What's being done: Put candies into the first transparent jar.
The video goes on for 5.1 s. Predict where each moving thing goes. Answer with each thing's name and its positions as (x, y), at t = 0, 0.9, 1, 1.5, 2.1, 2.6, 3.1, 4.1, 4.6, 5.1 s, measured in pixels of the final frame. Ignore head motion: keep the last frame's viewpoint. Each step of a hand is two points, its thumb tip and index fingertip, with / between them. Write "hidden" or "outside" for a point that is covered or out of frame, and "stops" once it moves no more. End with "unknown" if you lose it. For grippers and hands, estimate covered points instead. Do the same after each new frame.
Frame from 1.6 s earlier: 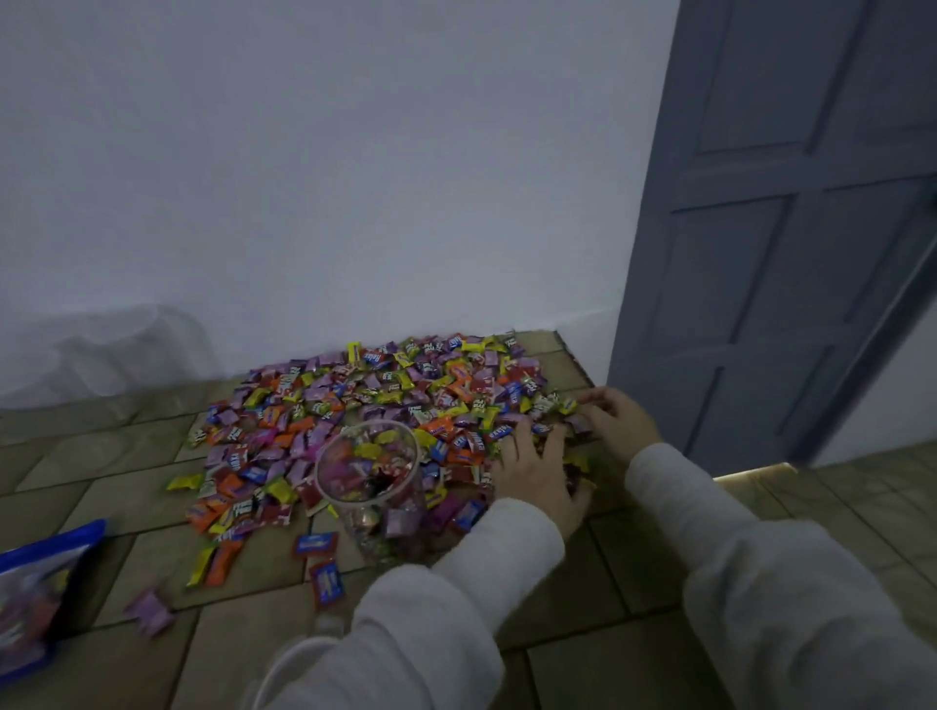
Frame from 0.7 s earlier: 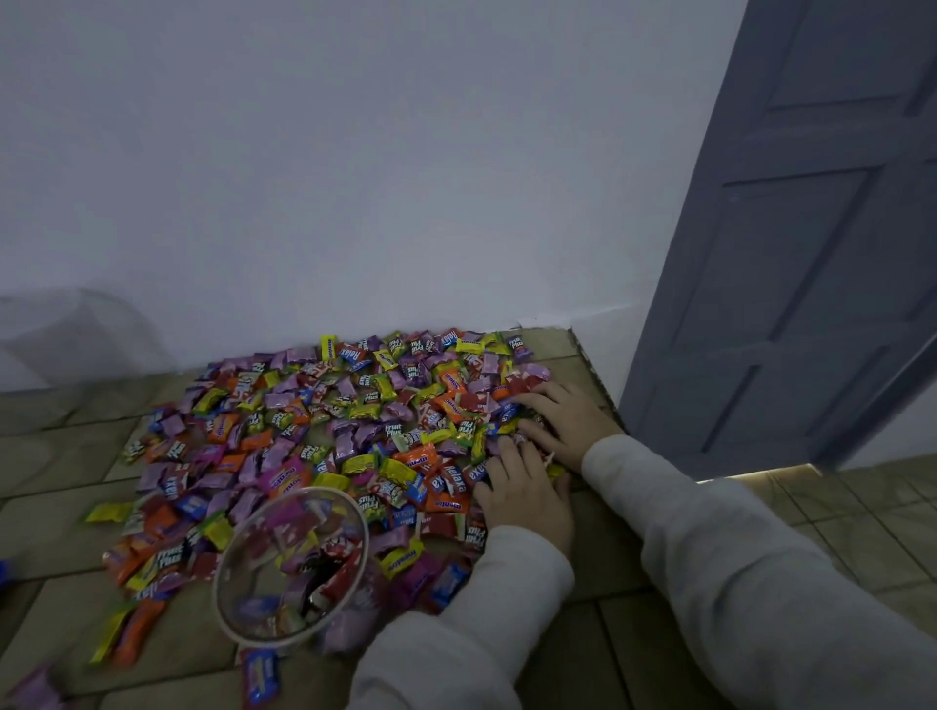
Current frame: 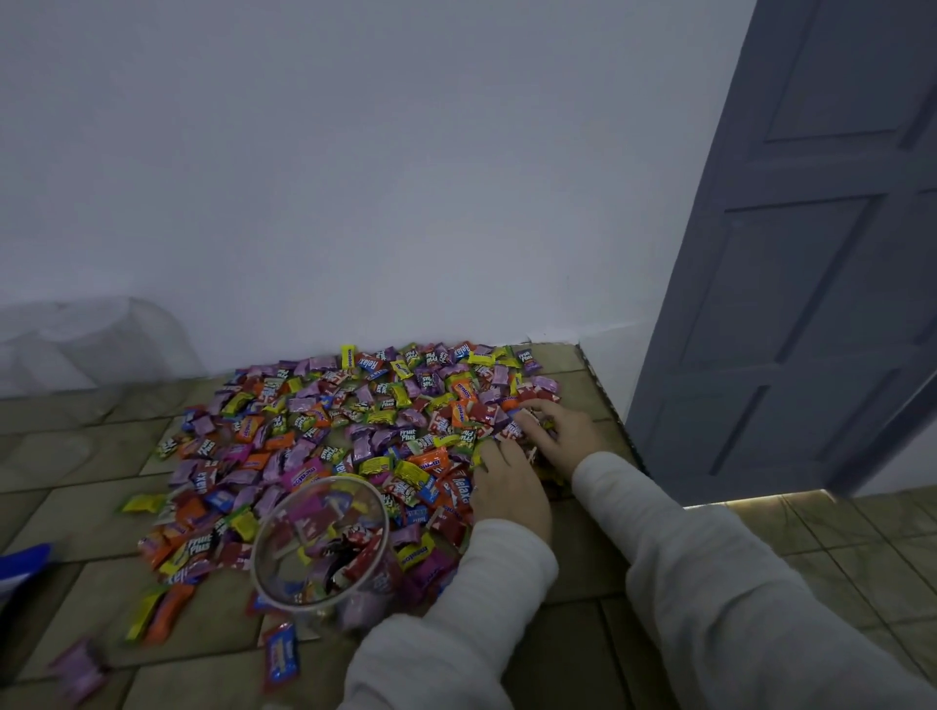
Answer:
handful of wrapped candies: (495, 442) (460, 386) (450, 378) (205, 426) (221, 456) (234, 460) (257, 450) hidden hidden hidden
handful of wrapped candies: (533, 425) (545, 392) (532, 384) (405, 382) (361, 404) (358, 407) (356, 408) (354, 409) (332, 437) (322, 498)
left hand: (514, 464)/(504, 435) (480, 431)/(462, 384) (449, 407)/(438, 364) (225, 423)/(232, 405) (246, 452)/(240, 412) (269, 445)/(273, 428) (288, 455)/(322, 459) (245, 456)/(324, 458) (238, 458)/(349, 472) (255, 462)/(339, 474)
right hand: (516, 417)/(518, 410) (554, 364)/(540, 388) (546, 354)/(529, 388) (425, 349)/(406, 388) (383, 371)/(365, 412) (380, 370)/(355, 411) (374, 370)/(353, 405) (376, 374)/(356, 416) (307, 410)/(316, 412) (293, 478)/(311, 460)

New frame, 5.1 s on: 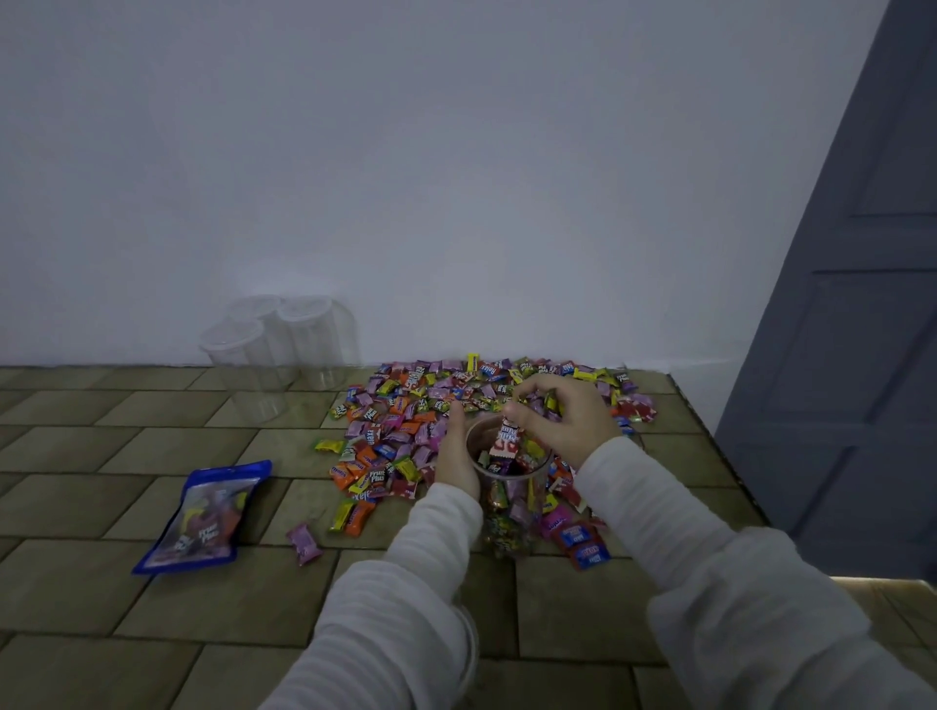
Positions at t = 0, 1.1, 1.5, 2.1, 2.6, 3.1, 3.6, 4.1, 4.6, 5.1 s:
handful of wrapped candies: hidden hidden hidden hidden hidden (356, 428) (357, 427) (333, 419) (338, 409) (392, 383)
handful of wrapped candies: hidden hidden hidden hidden hidden (388, 406) (409, 387) (421, 363) (408, 332) (501, 310)
left hand: (458, 402)/(507, 423) (459, 402)/(504, 420) (452, 443)/(464, 440) (353, 456)/(336, 433) (379, 448)/(362, 425) (371, 434)/(367, 429) (366, 434)/(367, 433) (349, 401)/(351, 410) (352, 389)/(357, 396) (396, 360)/(399, 363)
right hand: (500, 406)/(508, 399) (504, 432)/(489, 406) (423, 412)/(411, 404) (353, 406)/(347, 406) (333, 412)/(333, 394) (365, 401)/(372, 389) (391, 387)/(396, 387) (393, 340)/(404, 346) (397, 294)/(395, 308) (489, 265)/(485, 279)

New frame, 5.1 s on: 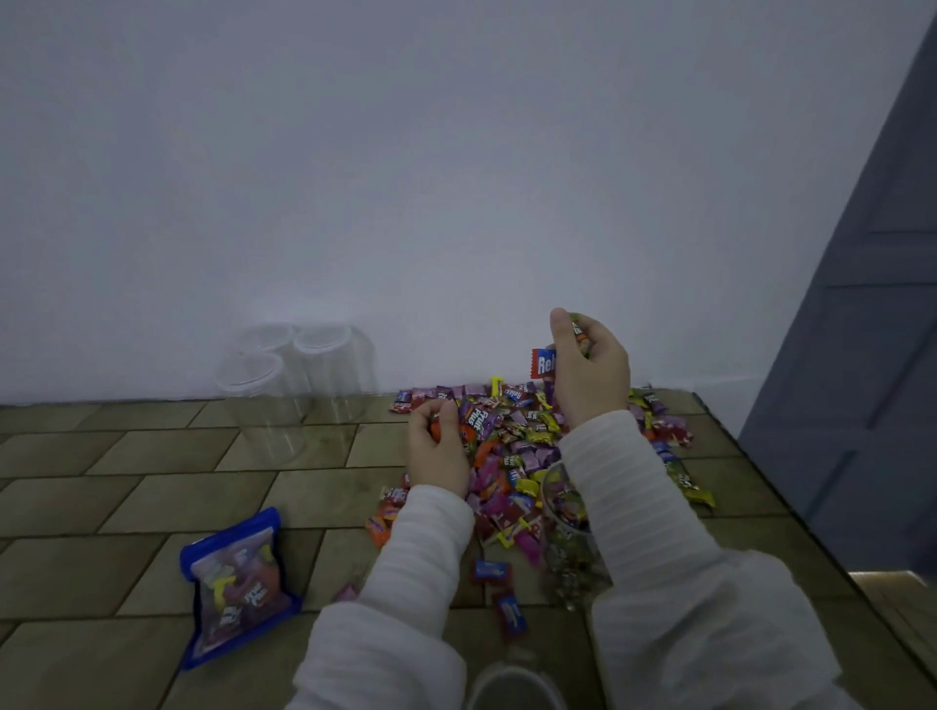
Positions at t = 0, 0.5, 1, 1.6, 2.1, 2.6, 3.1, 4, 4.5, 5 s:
handful of wrapped candies: (444, 427) (517, 444) (541, 450) (548, 464) hidden hidden hidden hidden hidden hidden
handful of wrapped candies: (564, 348) (607, 416) (604, 413) (595, 410) (588, 424) (591, 435) (573, 463) hidden hidden hidden
left hand: (447, 402)/(449, 404) (533, 419)/(537, 420) (562, 430)/(565, 429) (569, 447)/(576, 440) (510, 448)/(546, 454) (513, 449)/(560, 456) (515, 448)/(555, 453) (516, 453)/(556, 460) (513, 457)/(549, 467) (424, 555)/(404, 523)
right hand: (562, 306)/(553, 318) (623, 375)/(607, 384) (623, 379)/(609, 390) (618, 375)/(605, 382) (602, 376)/(594, 385) (586, 397)/(586, 399) (602, 412)/(569, 409) (556, 493)/(548, 479) unknown

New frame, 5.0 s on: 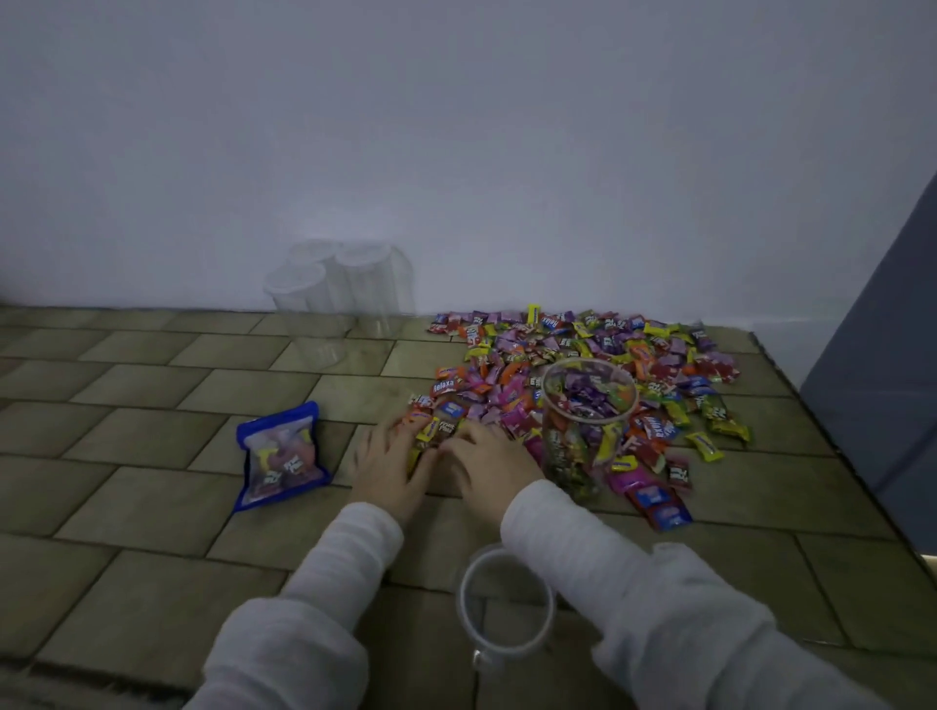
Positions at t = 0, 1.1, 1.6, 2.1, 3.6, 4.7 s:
handful of wrapped candies: hidden (422, 409) (419, 402) (436, 346) (559, 341) hidden
handful of wrapped candies: hidden (478, 419) (467, 380) (481, 319) (638, 315) (607, 311)
left hand: (438, 446)/(425, 421) (442, 429)/(435, 413) (434, 406)/(425, 413) (453, 326)/(451, 358) (588, 342)/(592, 335) (547, 349)/(590, 367)
right hand: (462, 468)/(445, 443) (463, 420)/(480, 412) (456, 375)/(470, 395) (462, 309)/(467, 338) (635, 279)/(632, 321) (586, 310)/(585, 316)

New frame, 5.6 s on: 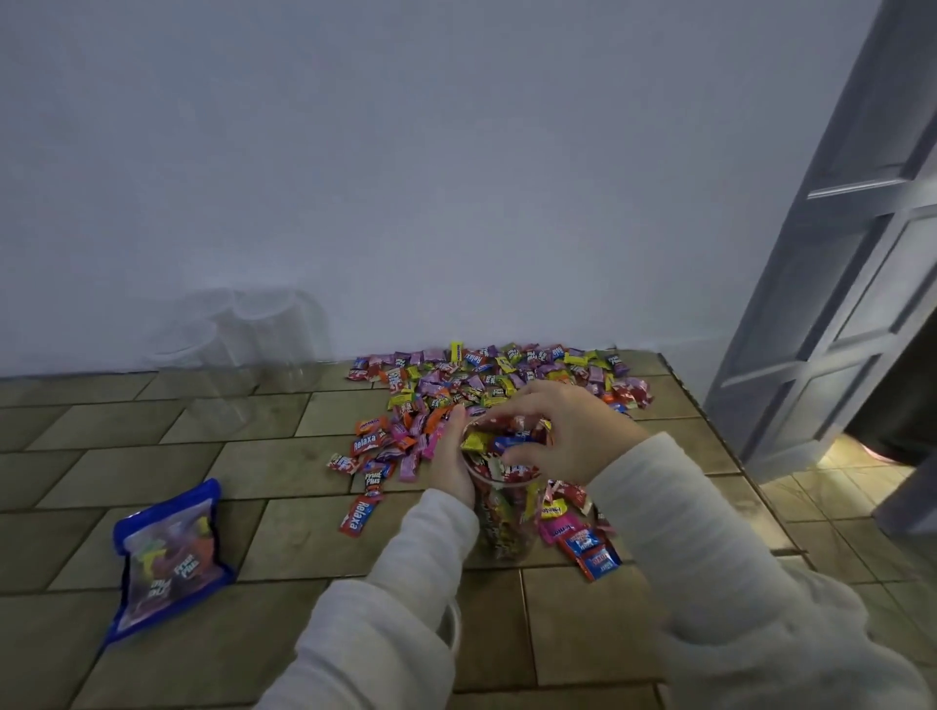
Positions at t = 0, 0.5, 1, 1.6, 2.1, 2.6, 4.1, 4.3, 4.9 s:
few pink wrapped candies: hidden hidden hidden hidden (451, 474) (446, 394) (476, 445) (476, 445) hidden
few pink wrapped candies: hidden hidden hidden (557, 492) (558, 483) (564, 384) (512, 413) (512, 416) (489, 442)
right hand: (495, 454)/(474, 413) (473, 444)/(468, 434) (519, 382)/(511, 382) (559, 503)/(548, 476) (564, 490)/(557, 472) (557, 389)/(561, 382) (505, 419)/(502, 399) (505, 415)/(499, 383) (479, 443)/(472, 434)

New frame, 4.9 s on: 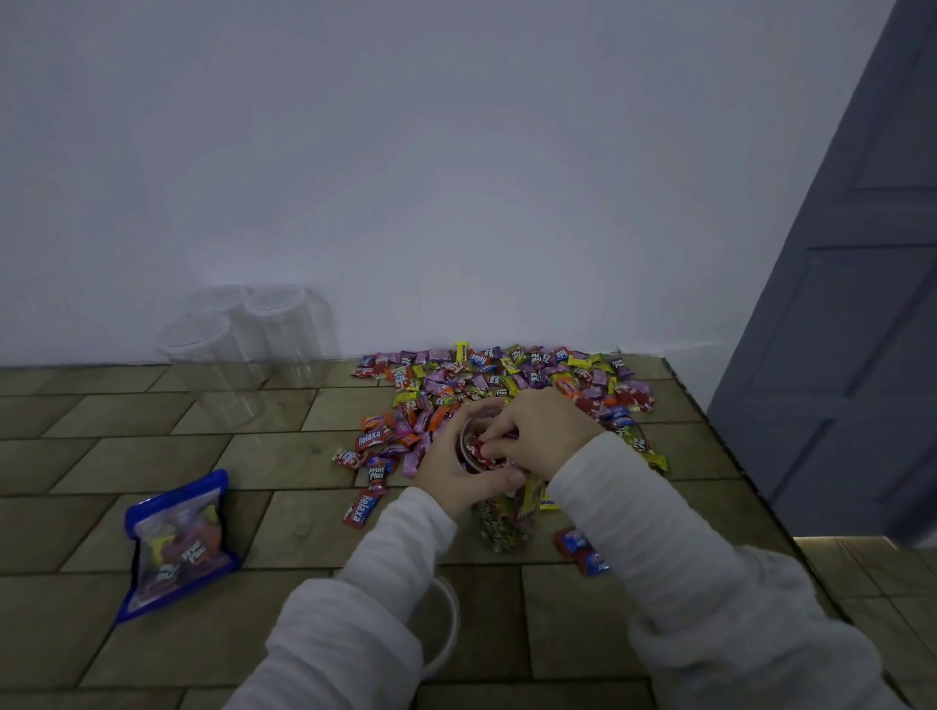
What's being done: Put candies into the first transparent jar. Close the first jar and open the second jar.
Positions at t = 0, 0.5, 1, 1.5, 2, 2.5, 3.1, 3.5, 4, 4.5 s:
open transparent candy jar: (501, 495) (501, 495) (501, 495) (501, 495) (501, 495) (512, 491) (449, 445) (337, 366) (290, 360) (284, 361)
round clear jar lid: (430, 627) (430, 627) (430, 627) (430, 627) (430, 627) (413, 624) (368, 542) (290, 454) (261, 438) (248, 435)
left hand: (532, 477)/(502, 408) (531, 468)/(504, 405) (526, 483)/(501, 414) (531, 474)/(501, 411) (501, 520)/(489, 436) (425, 565)/(431, 546) (360, 507)/(366, 482) (270, 449)/(276, 435) (242, 421)/(258, 408) (224, 343)/(224, 353)
right hand: (481, 440)/(475, 431) (507, 426)/(494, 412) (465, 435)/(466, 418) (496, 443)/(491, 407) (503, 495)/(523, 390) (483, 509)/(514, 425) (429, 458)/(461, 396) (323, 376)/(358, 336) (273, 368)/(313, 336) (334, 323)/(338, 329)

